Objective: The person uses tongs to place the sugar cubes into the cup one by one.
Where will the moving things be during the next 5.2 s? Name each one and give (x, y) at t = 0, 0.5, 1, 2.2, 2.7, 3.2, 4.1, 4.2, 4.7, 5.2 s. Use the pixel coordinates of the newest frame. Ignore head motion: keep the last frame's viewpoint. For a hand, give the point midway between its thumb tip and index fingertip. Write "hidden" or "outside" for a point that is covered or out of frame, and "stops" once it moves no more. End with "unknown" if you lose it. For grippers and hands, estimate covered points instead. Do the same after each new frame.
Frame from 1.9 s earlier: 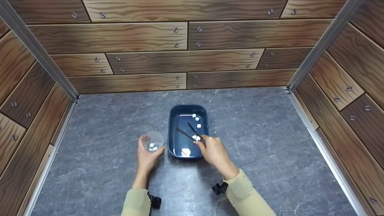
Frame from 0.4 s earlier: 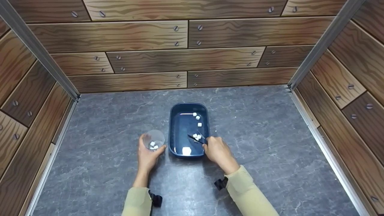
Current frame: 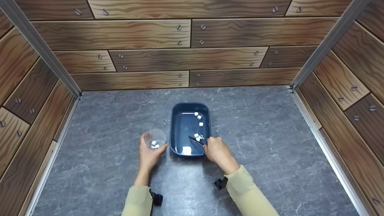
black tongs: (200, 140) (200, 140) (201, 140) (201, 135) (197, 134) (183, 137) (177, 138) (180, 137) (196, 133) (200, 137)
white sugar cube: (196, 135) (196, 135) (196, 136) (195, 128) (189, 126) (173, 128) hidden hidden hidden hidden
right hand: (211, 148) (212, 149) (212, 148) (212, 143) (207, 142) (195, 144) (189, 146) (192, 145) (207, 141) (212, 145)

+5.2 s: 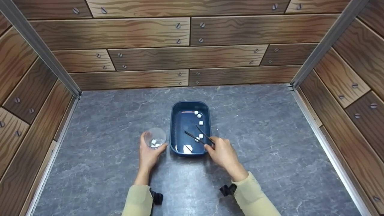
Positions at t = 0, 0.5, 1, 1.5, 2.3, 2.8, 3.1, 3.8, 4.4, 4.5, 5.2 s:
black tongs: (200, 136) (203, 142) (204, 144) (204, 145) (203, 144) (203, 145) (202, 145) (202, 145) (201, 140) (201, 140) (191, 135)
white sugar cube: (197, 139) (197, 139) (197, 139) (197, 139) (196, 140) (195, 141) (194, 141) (194, 140) (192, 134) (192, 133) (182, 128)
right hand: (212, 143) (214, 147) (215, 150) (215, 152) (214, 151) (215, 152) (214, 153) (215, 152) (213, 148) (212, 147) (205, 144)

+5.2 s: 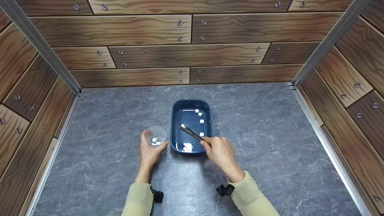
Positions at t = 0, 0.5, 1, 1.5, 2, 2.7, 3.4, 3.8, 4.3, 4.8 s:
black tongs: (192, 134) (179, 135) (179, 133) (194, 129) (202, 133) (202, 139) (202, 140) stops
white sugar cube: (183, 126) (168, 127) (159, 138) stops
right hand: (206, 142) (194, 143) (192, 142) (206, 137) (214, 140) (216, 149) stops

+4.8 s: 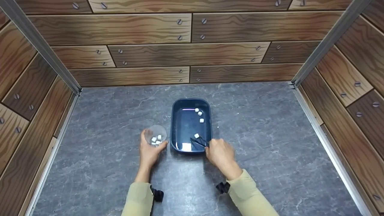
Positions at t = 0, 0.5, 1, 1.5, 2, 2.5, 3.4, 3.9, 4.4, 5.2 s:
black tongs: (200, 141) (201, 141) (201, 141) (199, 139) (197, 136) (183, 133) (181, 133) (186, 131) (191, 130) (194, 130)
white sugar cube: (197, 136) (195, 136) (195, 137) (192, 134) (189, 129) (174, 125) (163, 137) stops
right hand: (215, 150) (215, 150) (215, 151) (213, 149) (210, 145) (198, 143) (193, 143) (198, 142) (203, 140) (206, 139)

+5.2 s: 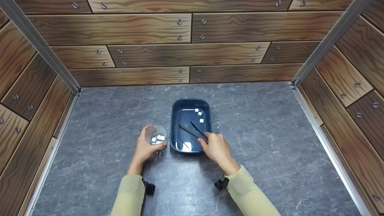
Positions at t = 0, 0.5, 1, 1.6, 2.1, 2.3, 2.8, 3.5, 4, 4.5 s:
black tongs: (194, 131) (197, 130) (199, 126) (202, 125) stops
right hand: (206, 139) (208, 137) (212, 135) stops

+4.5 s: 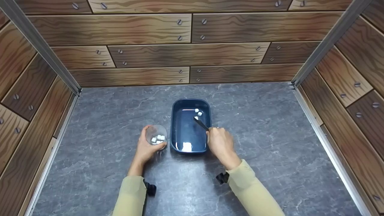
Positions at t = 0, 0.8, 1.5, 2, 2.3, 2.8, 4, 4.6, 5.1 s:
black tongs: (202, 124) (176, 132) (176, 131) (189, 125) (194, 121) (201, 120) stops
white sugar cube: (196, 118) (166, 124) hidden hidden hidden hidden hidden hidden hidden
right hand: (213, 135) (190, 142) (190, 141) (201, 134) (207, 129) (212, 129) stops

